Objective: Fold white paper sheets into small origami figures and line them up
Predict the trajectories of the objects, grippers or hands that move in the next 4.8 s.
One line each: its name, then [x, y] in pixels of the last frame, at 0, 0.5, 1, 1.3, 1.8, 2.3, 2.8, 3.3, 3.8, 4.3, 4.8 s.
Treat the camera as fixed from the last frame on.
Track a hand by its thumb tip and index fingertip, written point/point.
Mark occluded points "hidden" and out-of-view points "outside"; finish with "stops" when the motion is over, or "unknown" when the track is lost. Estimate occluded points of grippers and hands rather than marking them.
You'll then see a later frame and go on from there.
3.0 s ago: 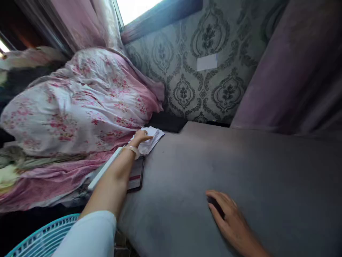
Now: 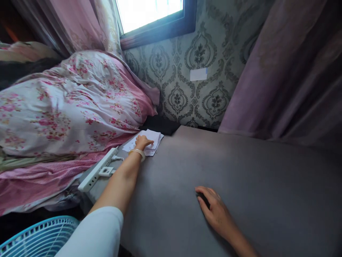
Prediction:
white paper sheet: [151, 138] [151, 138] [153, 136] [155, 134] [155, 136] [229, 170] [237, 198] [234, 195] [237, 193] [234, 190] [233, 190]
right hand: [201, 198]/[195, 193] [201, 198]/[195, 192] [201, 199]/[195, 193] [201, 199]/[195, 193] [202, 198]/[195, 193] [250, 178]/[235, 177] [242, 199]/[238, 193] [248, 216]/[236, 193] [246, 207]/[241, 197] [245, 200]/[246, 191] [248, 203]/[247, 194]

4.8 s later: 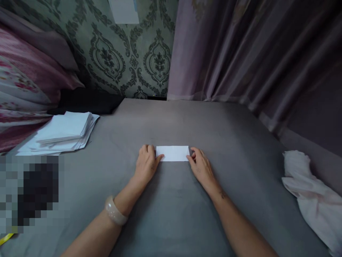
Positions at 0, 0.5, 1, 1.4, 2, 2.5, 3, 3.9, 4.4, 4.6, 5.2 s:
white paper sheet: [173, 153] [173, 152] [173, 154] [177, 153] [175, 147] [184, 166] [186, 175] [170, 152] [170, 154] [171, 151] [157, 158]
left hand: [162, 154]/[157, 151] [174, 169]/[175, 159] [163, 159]/[161, 159] [173, 163]/[172, 154] [167, 147]/[168, 147] [181, 162]/[179, 161] [187, 170]/[185, 170] [161, 146]/[163, 145] [152, 143]/[155, 142] [154, 142]/[160, 144] [163, 153]/[166, 147]
right hand: [189, 155]/[189, 149] [183, 167]/[171, 159] [184, 161]/[179, 154] [192, 157]/[188, 150] [199, 149]/[194, 145] [187, 158]/[183, 164] [195, 153]/[193, 161] [179, 166]/[177, 168] [181, 164]/[178, 168] [183, 161]/[180, 165] [173, 177]/[163, 169]

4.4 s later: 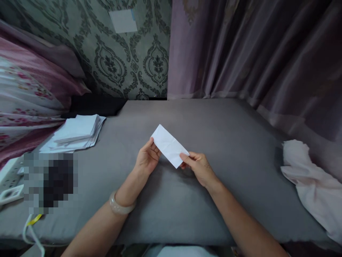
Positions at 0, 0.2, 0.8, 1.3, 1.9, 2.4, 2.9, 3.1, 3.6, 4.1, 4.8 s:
white paper sheet: [169, 146] [170, 144] [158, 150] [159, 155] [170, 152] [176, 150] [176, 146] stops
left hand: [153, 138]/[156, 137] [155, 136]/[161, 138] [164, 147]/[166, 141] [165, 146]/[173, 141] [172, 152]/[172, 149] [165, 161]/[171, 155] [171, 149]/[169, 153] [171, 149]/[169, 153] [172, 149]/[169, 149] [169, 154]/[177, 146] [178, 152]/[180, 150]
right hand: [180, 154]/[177, 159] [182, 152]/[179, 157] [173, 166]/[163, 159] [171, 168]/[160, 164] [182, 158]/[174, 151] [184, 157]/[180, 155] [182, 149]/[184, 154] [183, 149]/[184, 154] [183, 150]/[185, 153] [184, 150]/[182, 143] [188, 146]/[187, 140]

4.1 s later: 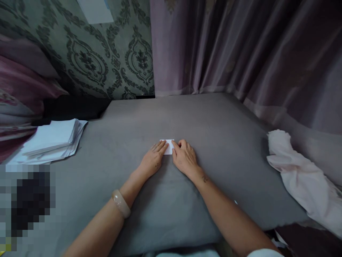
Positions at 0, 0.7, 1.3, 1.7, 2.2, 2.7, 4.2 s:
left hand: [160, 154]/[168, 145] [168, 152]/[170, 150] [165, 147]/[164, 146] [166, 149]/[162, 149] [162, 145]/[164, 148] [163, 146]/[162, 148] [162, 156]/[162, 157]
right hand: [174, 149]/[172, 142] [178, 145]/[177, 139] [168, 150]/[167, 147] [171, 152]/[170, 151] [168, 152]/[169, 154] [165, 157]/[167, 153] [175, 153]/[175, 154]

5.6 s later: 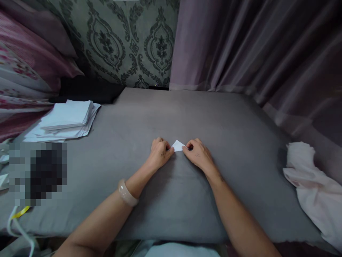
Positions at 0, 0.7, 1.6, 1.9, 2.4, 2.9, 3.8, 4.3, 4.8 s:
left hand: [173, 149]/[170, 151] [173, 148]/[169, 151] [172, 148]/[170, 151] [172, 148]/[169, 151] [172, 148]/[169, 151] [180, 151]/[169, 151] [178, 152]/[169, 151] [169, 149]/[169, 152] [167, 151]/[168, 149]
right hand: [184, 147]/[187, 150] [188, 149]/[187, 150] [188, 153]/[188, 155] [188, 152]/[188, 155] [188, 151]/[189, 154] [189, 151]/[191, 153] [182, 150]/[180, 146] [178, 150]/[179, 147] [175, 151]/[179, 147]

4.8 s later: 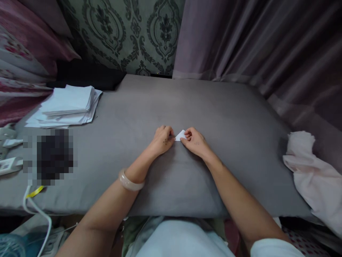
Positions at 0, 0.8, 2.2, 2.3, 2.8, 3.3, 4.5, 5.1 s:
white paper sheet: [181, 136] [186, 136] [182, 136] [183, 135] [189, 128] [183, 129] [186, 137] [190, 135]
left hand: [173, 139]/[174, 137] [175, 143]/[186, 142] [181, 141]/[179, 135] [179, 140]/[179, 137] [181, 134]/[185, 131] [181, 126]/[178, 119] [185, 130]/[185, 122] [184, 129]/[182, 129]
right hand: [181, 139]/[184, 135] [188, 144]/[193, 140] [184, 139]/[184, 132] [185, 138]/[184, 132] [194, 129]/[194, 124] [185, 136]/[190, 122] [194, 129]/[188, 131] [193, 131]/[192, 124]

